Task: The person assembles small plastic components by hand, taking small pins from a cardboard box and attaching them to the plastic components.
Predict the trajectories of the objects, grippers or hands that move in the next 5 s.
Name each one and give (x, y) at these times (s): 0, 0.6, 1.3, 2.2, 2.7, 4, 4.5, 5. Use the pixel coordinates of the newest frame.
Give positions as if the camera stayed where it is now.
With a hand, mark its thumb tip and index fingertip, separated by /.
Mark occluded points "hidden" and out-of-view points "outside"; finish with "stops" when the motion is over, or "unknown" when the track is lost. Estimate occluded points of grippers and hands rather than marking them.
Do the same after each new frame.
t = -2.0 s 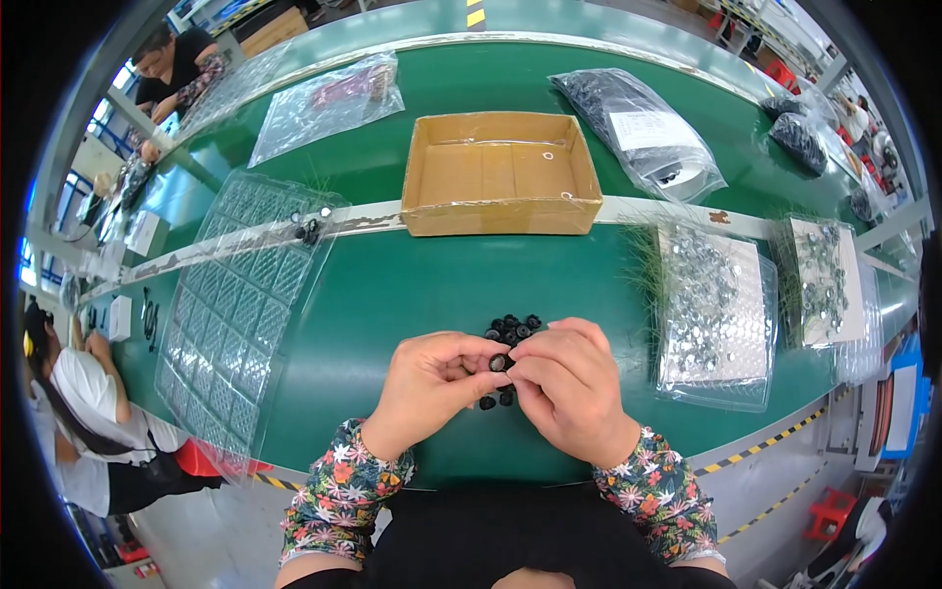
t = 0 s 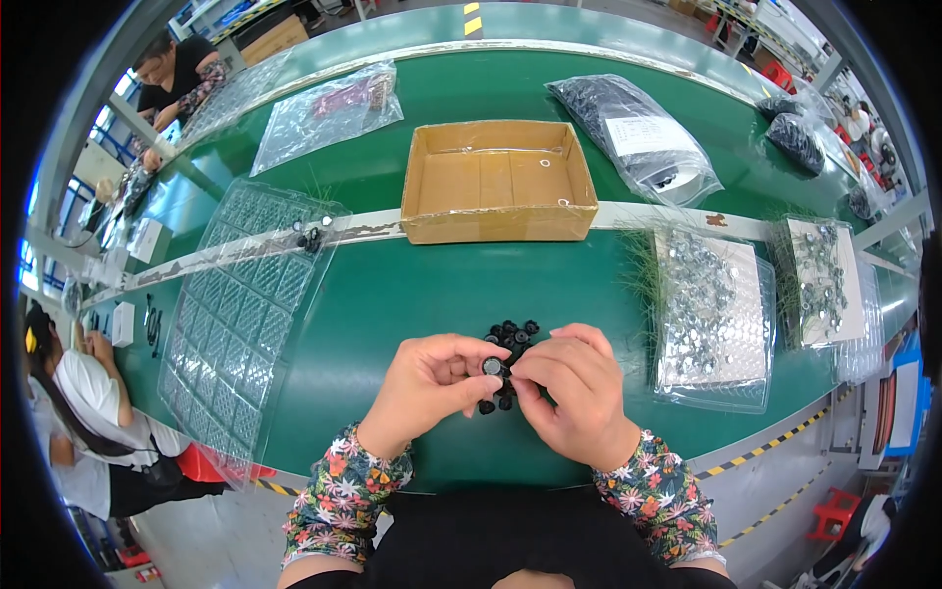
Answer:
left hand: (500, 385)/(510, 356) (496, 373)/(505, 353) (487, 357)/(501, 355) (483, 358)/(503, 340) (499, 385)/(516, 348) (504, 391)/(513, 366) (496, 381)/(511, 358) (504, 380)/(516, 363)

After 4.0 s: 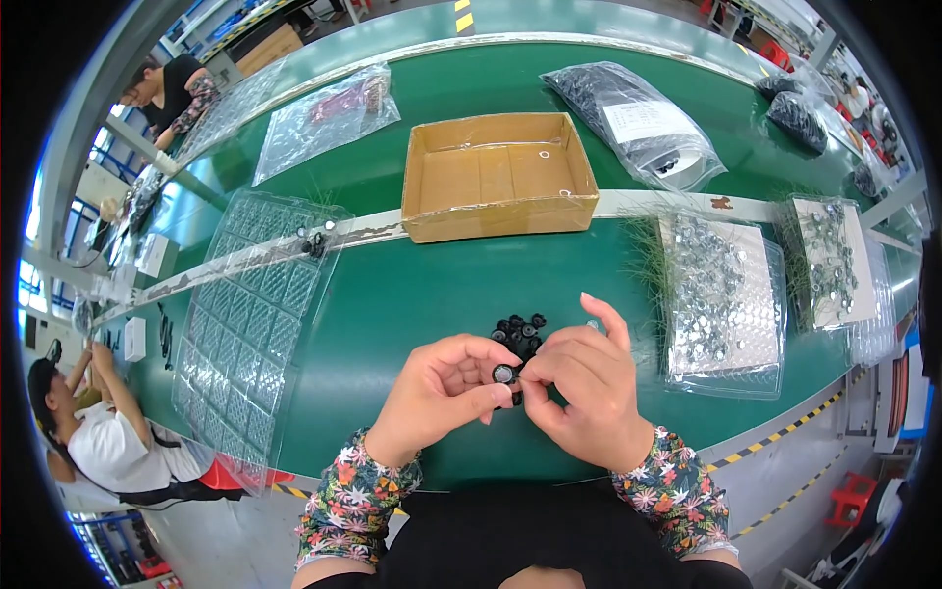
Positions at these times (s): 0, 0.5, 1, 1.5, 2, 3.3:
round black plastic housing: (503, 374) (491, 364) (493, 360) hidden hidden (464, 354)
left hand: (512, 386)/(520, 361) (503, 377)/(517, 352) (511, 375)/(523, 357) (533, 381)/(534, 368) (459, 355)/(460, 357) (473, 371)/(487, 350)
right hand: (541, 375)/(543, 376) (536, 379)/(535, 372) (538, 377)/(539, 368) (556, 373)/(557, 375) (535, 359)/(532, 360) (517, 363)/(522, 359)

